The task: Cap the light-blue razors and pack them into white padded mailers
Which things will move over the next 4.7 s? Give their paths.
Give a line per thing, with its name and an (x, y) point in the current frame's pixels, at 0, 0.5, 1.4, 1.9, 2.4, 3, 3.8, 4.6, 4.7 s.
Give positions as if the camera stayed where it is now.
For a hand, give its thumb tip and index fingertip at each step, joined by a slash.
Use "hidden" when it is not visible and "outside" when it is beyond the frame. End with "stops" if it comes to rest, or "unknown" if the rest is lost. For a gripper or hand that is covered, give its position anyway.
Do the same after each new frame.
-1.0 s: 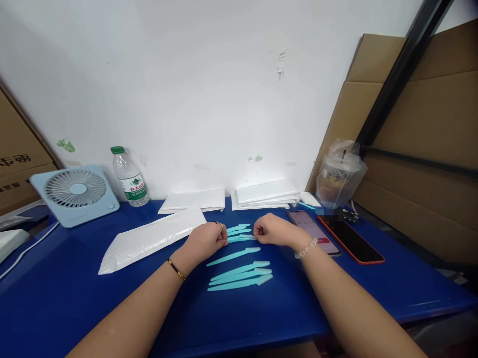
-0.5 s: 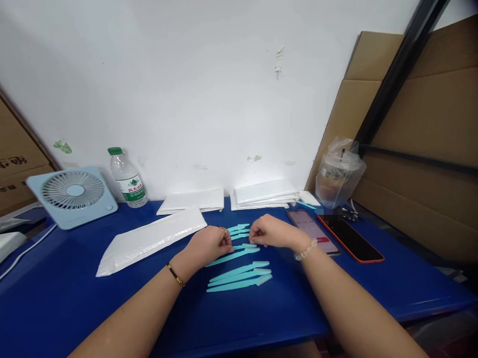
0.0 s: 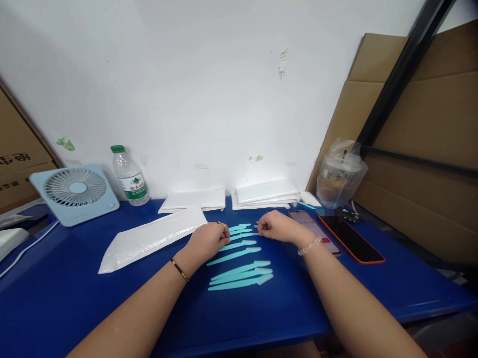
left hand: (227, 240)/(226, 241) (228, 240)/(225, 241) (228, 234)/(228, 233) (227, 235)/(226, 236) (224, 231)/(225, 228) (229, 236)/(226, 238) unknown
right hand: (263, 233)/(261, 236) (257, 238)/(256, 236) (267, 223)/(265, 225) (256, 236)/(257, 236) (268, 221)/(265, 220) (253, 240)/(254, 238) (271, 224)/(263, 228) (249, 230)/(247, 231) (248, 235)/(247, 231)

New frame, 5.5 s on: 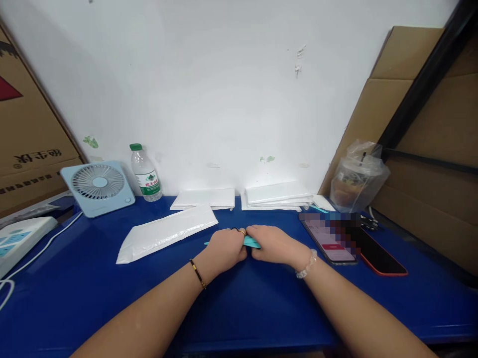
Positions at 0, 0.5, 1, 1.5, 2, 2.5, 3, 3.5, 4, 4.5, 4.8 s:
white padded mailer: (166, 234) (166, 234) (156, 231) (187, 214) (225, 224) (228, 224) (208, 217) (218, 221) (257, 194) (274, 189) (276, 190)
bunch of light-blue razors: (248, 242) (247, 234) (281, 211) (296, 205) (304, 266) (260, 225) (205, 218) hidden hidden hidden hidden
left hand: (242, 247)/(242, 243) (268, 256)/(258, 253) (200, 241)/(195, 202) (171, 178)/(192, 182) (212, 201)/(222, 202) (225, 211)/(234, 209) (207, 203)/(219, 197) (206, 200)/(224, 198) (230, 197)/(244, 200) (218, 207)/(215, 206) (208, 209)/(206, 208)
right hand: (257, 249)/(251, 241) (259, 238)/(242, 211) (267, 203)/(268, 205) (283, 195)/(277, 204) (281, 259)/(265, 249) (230, 232)/(234, 229) (208, 235)/(205, 212) (234, 222)/(233, 221) (294, 192)/(288, 192) (297, 180)/(296, 177) (235, 195)/(236, 191)

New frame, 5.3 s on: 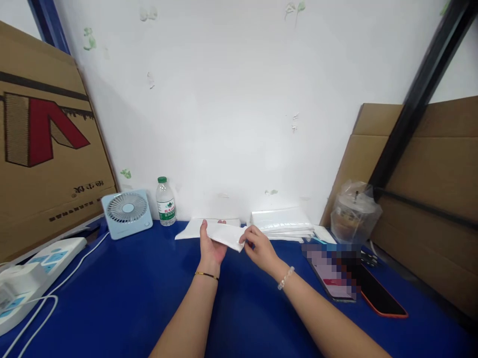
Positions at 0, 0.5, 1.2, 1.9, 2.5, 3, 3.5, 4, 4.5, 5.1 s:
white padded mailer: (215, 234) (219, 236) (225, 219) (182, 238) (210, 246) (208, 247) (182, 260) (177, 257) stops
bunch of light-blue razors: hidden hidden (260, 258) (264, 262) (248, 279) (248, 280) (254, 274) (261, 272) (259, 283) (259, 283)
left hand: (206, 221)/(216, 220) (210, 221)/(218, 220) (247, 219)/(240, 211) (176, 229)/(172, 224) (199, 237)/(201, 231) (199, 238)/(199, 233) (167, 246)/(118, 259) (272, 283)/(262, 256) (254, 269)/(252, 267) (245, 254)/(246, 256)
right hand: (248, 244)/(239, 242) (260, 249)/(254, 244) (261, 239)/(259, 252) (273, 244)/(277, 260) (247, 266)/(243, 252) (252, 262)/(247, 257) (279, 260)/(263, 259) (268, 275)/(260, 256) (270, 266)/(271, 266) (271, 254)/(273, 255)

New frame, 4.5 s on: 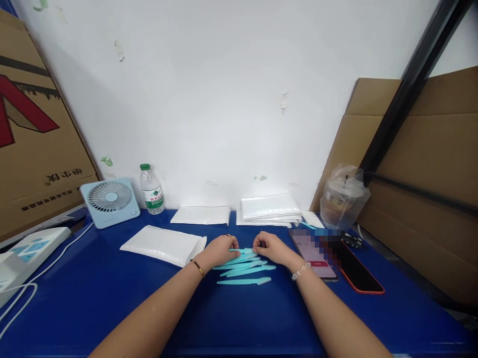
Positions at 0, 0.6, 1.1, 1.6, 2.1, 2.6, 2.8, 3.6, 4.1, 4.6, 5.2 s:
left hand: (238, 254)/(237, 252) (230, 240)/(232, 242) (236, 251)/(235, 255) (233, 236)/(233, 234) (241, 249)/(239, 248) (227, 249)/(230, 236) (226, 247)/(229, 243) (228, 247)/(230, 242) (234, 250)/(234, 254) (231, 250)/(235, 245) (231, 248)/(234, 243)
right hand: (254, 250)/(255, 251) (256, 239)/(258, 240) (251, 253)/(254, 253) (259, 252)/(261, 250) (258, 249)/(259, 249) (252, 253)/(253, 252) (249, 257)/(253, 256) (259, 247)/(260, 248) (252, 250)/(257, 252) (258, 264)/(261, 261) (262, 243)/(264, 243)

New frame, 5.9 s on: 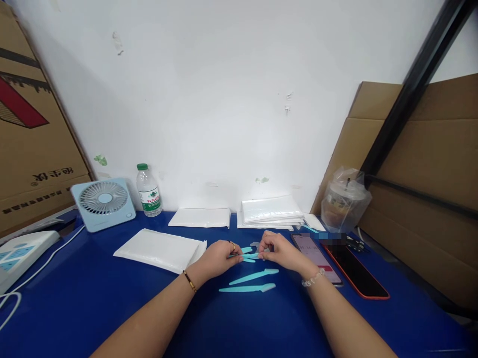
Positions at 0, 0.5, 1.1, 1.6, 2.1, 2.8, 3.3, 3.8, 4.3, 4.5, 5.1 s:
light-blue razor: (248, 288) (248, 288) (248, 288) (242, 273) (243, 240) (244, 241) (248, 234) (245, 237) stops
light-blue razor: hidden hidden hidden hidden hidden hidden hidden (240, 247) (240, 243) (240, 243) (250, 232)
left hand: (243, 258)/(241, 262) (238, 258)/(241, 247) (235, 254)/(238, 250) (245, 254)/(247, 250) (237, 240)/(239, 246) (239, 242)/(240, 247) (235, 252)/(235, 247) (235, 247)/(234, 250) (233, 242)/(232, 246) (234, 242)/(233, 247) (234, 250)/(233, 246)
right hand: (259, 254)/(262, 254) (271, 275)/(270, 268) (266, 246)/(267, 245) (260, 277)/(261, 273) (271, 230)/(267, 230) (260, 237)/(258, 243) (264, 230)/(263, 237) (261, 240)/(262, 244) (261, 235)/(259, 238) (260, 235)/(259, 239) (265, 231)/(266, 235)

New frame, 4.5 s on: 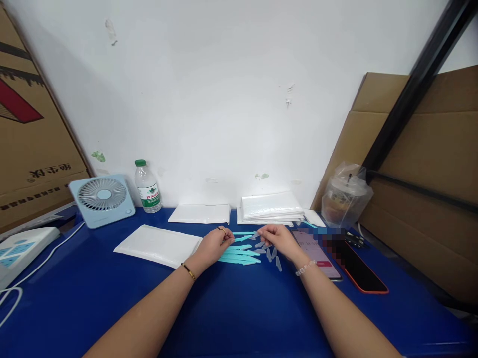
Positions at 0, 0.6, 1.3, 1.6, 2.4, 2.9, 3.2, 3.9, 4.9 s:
light-blue razor: (240, 239) (250, 229) (247, 226) (247, 226) (247, 226) hidden hidden hidden hidden
light-blue razor: hidden hidden (236, 237) (238, 237) (246, 234) hidden hidden hidden hidden
left hand: (234, 238)/(232, 243) (233, 246)/(233, 242) (232, 238)/(230, 241) (232, 239)/(231, 241) (231, 240)/(232, 233) (233, 250)/(233, 249) (232, 250)/(230, 253) (233, 241)/(229, 245) (234, 248)/(232, 251)
right hand: (259, 231)/(258, 235) (265, 227)/(266, 231) (257, 229)/(256, 232) (255, 235)/(254, 231) (259, 235)/(257, 229) (258, 241)/(256, 241) (261, 245)/(262, 245) (260, 234)/(258, 238) (266, 249)/(264, 250)

